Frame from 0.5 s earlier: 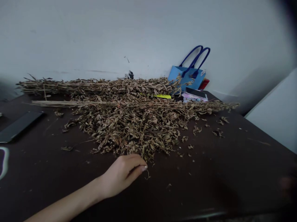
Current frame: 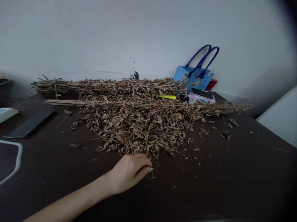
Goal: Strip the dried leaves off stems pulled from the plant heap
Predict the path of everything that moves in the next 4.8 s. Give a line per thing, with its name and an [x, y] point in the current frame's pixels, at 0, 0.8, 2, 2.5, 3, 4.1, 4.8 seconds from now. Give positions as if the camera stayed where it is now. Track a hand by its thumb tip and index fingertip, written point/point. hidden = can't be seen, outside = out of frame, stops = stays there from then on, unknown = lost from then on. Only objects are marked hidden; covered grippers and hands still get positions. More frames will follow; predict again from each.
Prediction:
long dried leafy stem: hidden hidden [139, 88] [155, 114] [159, 123] [151, 141] [158, 136]
left hand: [150, 168]/[154, 171] [145, 159]/[152, 152] [142, 157]/[149, 153] [135, 140]/[138, 139] [127, 128]/[128, 129] [131, 134]/[138, 138] [136, 138]/[139, 134]

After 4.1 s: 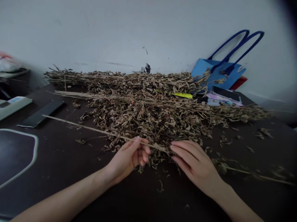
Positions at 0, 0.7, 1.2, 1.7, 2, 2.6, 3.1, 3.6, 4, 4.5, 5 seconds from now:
long dried leafy stem: [164, 149] [172, 143] [178, 140] [177, 140] [175, 141] [174, 140] [180, 137] stops
left hand: [141, 138]/[148, 143] [147, 144]/[149, 138] [137, 133]/[139, 128] [121, 120]/[121, 121] [123, 121]/[124, 125] [122, 123]/[122, 129] [134, 131]/[133, 128] [101, 106]/[103, 108] [101, 105]/[100, 110] [103, 107]/[103, 111] [100, 105]/[104, 106]
right hand: [176, 157]/[169, 148] [182, 150]/[175, 141] [187, 146]/[184, 141] [186, 146]/[182, 140] [184, 147]/[181, 142] [184, 146]/[179, 142] [187, 143]/[183, 138] [187, 142]/[184, 138] [184, 144]/[181, 139] [186, 143]/[182, 139] [187, 143]/[182, 139]

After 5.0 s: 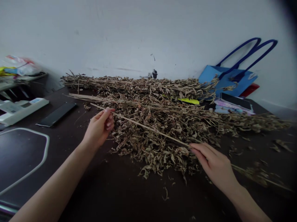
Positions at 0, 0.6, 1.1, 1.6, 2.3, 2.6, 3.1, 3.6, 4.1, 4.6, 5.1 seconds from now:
long dried leafy stem: [186, 144] [184, 145] [179, 149] [179, 152] [177, 155] [176, 154] [172, 156] [172, 156] [174, 145] [168, 138] [161, 132]
left hand: [112, 110]/[115, 111] [117, 112]/[121, 116] [142, 135]/[144, 132] [140, 133]/[139, 140] [143, 135]/[151, 142] [151, 147]/[153, 141] [153, 150]/[153, 156] [155, 156]/[156, 145] [141, 133]/[143, 133] [124, 119]/[127, 120] [113, 112]/[115, 115]
right hand: [194, 151]/[190, 146] [192, 152]/[188, 148] [189, 155]/[185, 150] [187, 157]/[184, 150] [186, 159]/[182, 155] [186, 160]/[181, 158] [185, 163]/[180, 163] [185, 162]/[180, 160] [198, 160]/[192, 147] [197, 152]/[194, 140] [207, 154]/[204, 143]

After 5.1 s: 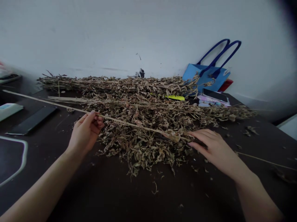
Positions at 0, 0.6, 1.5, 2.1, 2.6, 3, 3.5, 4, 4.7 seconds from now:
long dried leafy stem: [147, 128] [145, 131] [142, 133] [141, 132] [140, 136] [140, 140] [142, 140] [143, 134] [144, 142]
left hand: [96, 112]/[98, 116] [114, 121]/[117, 122] [126, 132]/[128, 133] [128, 135]/[129, 131] [127, 133]/[132, 135] [132, 138]/[131, 148] [132, 138]/[131, 149] [137, 145]/[137, 135] [134, 138]/[137, 141]
right hand: [190, 144]/[188, 135] [185, 145]/[182, 143] [182, 145]/[179, 143] [181, 145]/[178, 143] [178, 146]/[175, 146] [175, 149]/[173, 150] [175, 151]/[170, 148] [177, 146]/[173, 142] [170, 155]/[163, 144]

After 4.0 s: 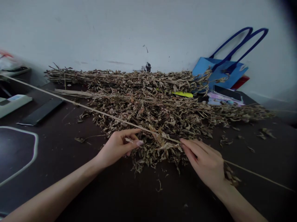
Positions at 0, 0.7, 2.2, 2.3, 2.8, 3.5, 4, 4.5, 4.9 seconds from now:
long dried leafy stem: [148, 131] [150, 139] [146, 122] [146, 124] [147, 124] [147, 121] [145, 130] stops
left hand: [142, 142]/[142, 131] [139, 135]/[142, 138] [122, 118]/[125, 117] [125, 121]/[127, 118] [129, 124]/[128, 124] [128, 123]/[129, 124] [133, 129]/[137, 126] [136, 133]/[131, 141] [134, 133]/[130, 141]
right hand: [184, 145]/[180, 141] [176, 154]/[170, 143] [202, 131]/[195, 133] [200, 132]/[193, 133] [201, 132]/[196, 132] [202, 132]/[198, 131] [197, 135]/[193, 137] [194, 138]/[189, 139] [192, 137]/[187, 136]

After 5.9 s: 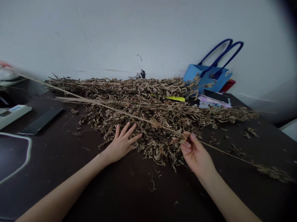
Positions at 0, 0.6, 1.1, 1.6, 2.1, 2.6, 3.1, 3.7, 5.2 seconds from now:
long dried leafy stem: [148, 121] [148, 123] [143, 132] [140, 138] [139, 138] [138, 142] [143, 139] [143, 141] [143, 134]
left hand: [134, 145]/[143, 134] [158, 177]/[166, 159] [144, 139]/[145, 133] [143, 141]/[139, 139] [140, 141]/[138, 139] [144, 145]/[140, 141] [143, 148]/[143, 142] [142, 144]/[143, 136] [142, 145]/[143, 137]
right hand: [190, 135]/[187, 133] [189, 135]/[186, 133] [184, 139]/[179, 138] [179, 141]/[175, 140] [176, 144]/[172, 142] [177, 144]/[173, 143] [182, 141]/[178, 141] [183, 140]/[178, 143] [180, 141]/[176, 140]

